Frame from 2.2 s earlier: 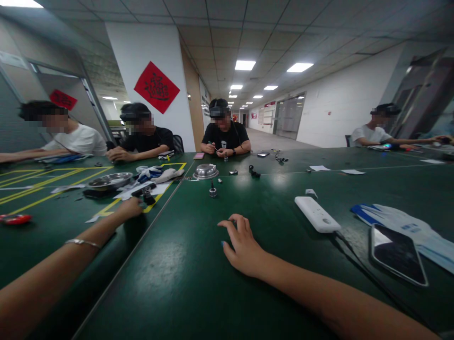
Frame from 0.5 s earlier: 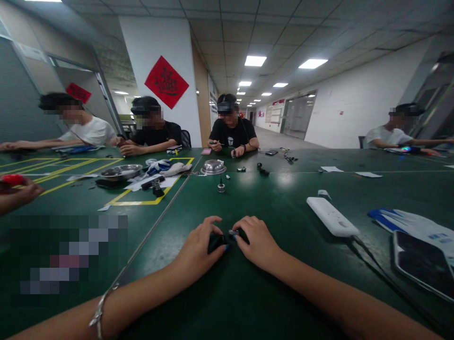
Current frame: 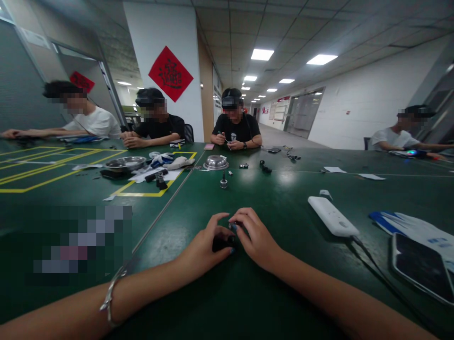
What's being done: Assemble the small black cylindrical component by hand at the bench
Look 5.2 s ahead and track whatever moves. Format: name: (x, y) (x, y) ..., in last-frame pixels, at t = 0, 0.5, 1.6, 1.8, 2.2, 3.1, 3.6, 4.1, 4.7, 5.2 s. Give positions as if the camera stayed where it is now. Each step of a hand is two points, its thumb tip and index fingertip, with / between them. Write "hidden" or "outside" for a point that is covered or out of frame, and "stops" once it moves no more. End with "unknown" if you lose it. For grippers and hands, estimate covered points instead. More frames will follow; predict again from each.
small black cylindrical component: (223, 242) (220, 246) (223, 244) (222, 244) (223, 243) (179, 200) (139, 190) stops
small black cylindrical component: (160, 178) (160, 178) (160, 178) (160, 178) (160, 178) (160, 178) (160, 178) hidden hidden (175, 183)
left hand: (230, 251)/(231, 219) (228, 252)/(230, 220) (228, 251)/(233, 225) (228, 251)/(233, 225) (228, 251)/(234, 225) (182, 207)/(184, 204) (143, 186)/(138, 183) (162, 178)/(151, 173) (167, 179)/(167, 179) (177, 184)/(176, 183)
right hand: (238, 229)/(229, 224) (233, 243)/(224, 241) (232, 243)/(229, 239) (231, 244)/(228, 240) (228, 245)/(231, 234) (239, 252)/(227, 243) (234, 256)/(222, 251) (235, 251)/(223, 244) stops

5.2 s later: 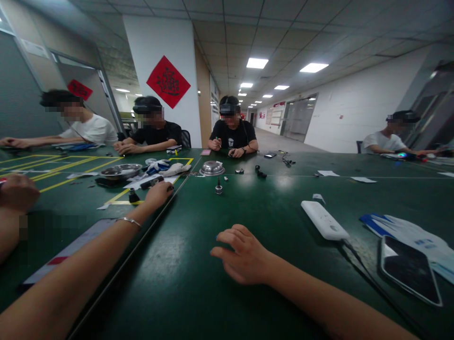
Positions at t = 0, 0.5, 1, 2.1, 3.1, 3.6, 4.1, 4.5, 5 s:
small black cylindrical component: (170, 190) (179, 191) (192, 199) (203, 233) (208, 245) stops
left hand: (173, 190)/(172, 189) (182, 192)/(180, 190) (195, 200)/(191, 199) (205, 237)/(208, 232) (221, 250)/(217, 214) (220, 253)/(223, 218) (221, 253)/(224, 222) stops
right hand: (226, 260)/(215, 254) (224, 262)/(213, 255) (224, 263)/(212, 254) (234, 233)/(228, 226) (226, 244)/(215, 240) (223, 245)/(212, 237) (222, 244)/(214, 239) (224, 244)/(215, 233) (223, 245)/(217, 232)

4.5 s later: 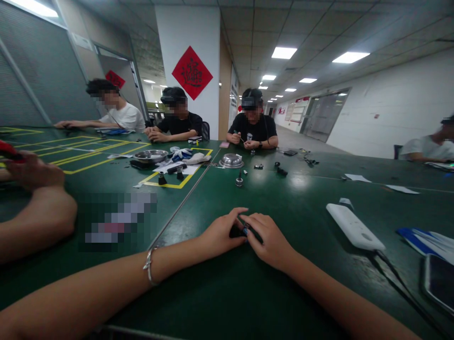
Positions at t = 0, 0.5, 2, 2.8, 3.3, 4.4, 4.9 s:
small black cylindrical component: (238, 230) (238, 230) (237, 231) (242, 224) (240, 229) (240, 220) (233, 223)
left hand: (244, 241)/(248, 212) (244, 240)/(248, 213) (243, 240)/(249, 226) (245, 238)/(250, 210) (248, 241)/(247, 206) (246, 231)/(249, 209) (238, 237)/(241, 208)
right hand: (248, 232)/(239, 220) (247, 233)/(241, 219) (244, 231)/(243, 226) (244, 234)/(244, 215) (248, 236)/(250, 214) (246, 224)/(243, 220) (244, 227)/(238, 224)

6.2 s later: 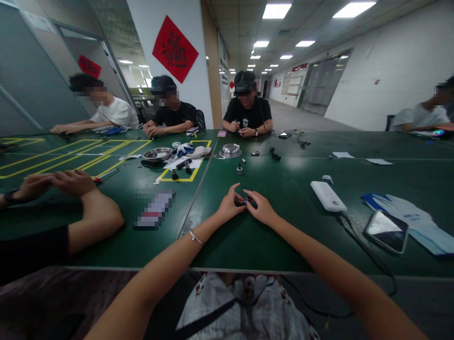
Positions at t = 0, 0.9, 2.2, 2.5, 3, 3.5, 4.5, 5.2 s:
small black cylindrical component: (240, 201) (238, 205) (239, 202) (239, 203) (241, 203) (215, 185) hidden (182, 173)
left hand: (247, 208)/(240, 184) (243, 210)/(242, 189) (244, 208)/(242, 185) (243, 208)/(243, 185) (245, 209)/(246, 188) (216, 188)/(218, 184) (188, 163)/(189, 163) (203, 168)/(200, 168)
right hand: (248, 203)/(242, 194) (245, 206)/(239, 201) (246, 203)/(239, 193) (244, 203)/(238, 195) (252, 194)/(254, 183) (261, 188)/(261, 180) (261, 188)/(256, 182) (258, 190)/(256, 180)

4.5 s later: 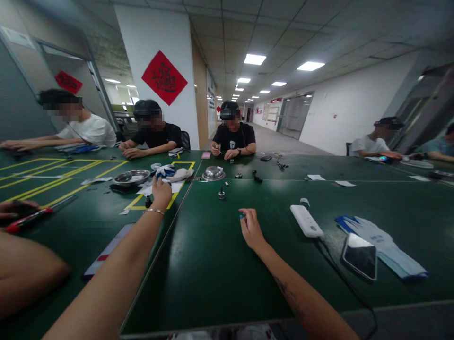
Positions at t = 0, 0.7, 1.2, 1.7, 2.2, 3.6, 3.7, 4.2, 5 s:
small black cylindrical component: hidden hidden (193, 201) hidden hidden (215, 211) (222, 222) (212, 221) (213, 231)
left hand: (168, 190)/(169, 189) (184, 194)/(181, 194) (194, 201)/(191, 194) (213, 204)/(212, 196) (216, 196)/(213, 186) (214, 214)/(220, 210) (220, 226)/(227, 218) (212, 230)/(215, 215) (221, 238)/(218, 226)
right hand: (243, 218)/(239, 210) (241, 219)/(238, 208) (241, 222)/(238, 211) (242, 224)/(237, 213) (243, 223)/(238, 214) (238, 224)/(233, 218) (238, 225)/(232, 219) (229, 241)/(223, 232) (233, 228)/(228, 224)

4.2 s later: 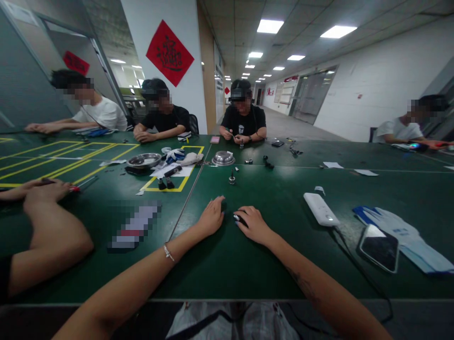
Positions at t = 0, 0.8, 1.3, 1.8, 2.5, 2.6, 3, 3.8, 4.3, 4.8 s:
small black cylindrical component: (223, 205) (225, 214) (230, 220) (231, 220) (230, 220) (230, 220) (234, 219) hidden hidden hidden
left hand: (222, 213)/(225, 199) (231, 221)/(229, 210) (233, 226)/(232, 204) (235, 226)/(234, 205) (234, 226)/(235, 206) (234, 226)/(235, 207) (238, 225)/(239, 203) (189, 178)/(188, 176) (175, 172)/(163, 165) (182, 183)/(181, 181)
right hand: (239, 224)/(233, 215) (244, 212)/(240, 209) (237, 220)/(230, 215) (236, 220)/(231, 212) (235, 221)/(231, 217) (235, 221)/(232, 217) (248, 210)/(245, 197) (253, 206)/(247, 197) stops

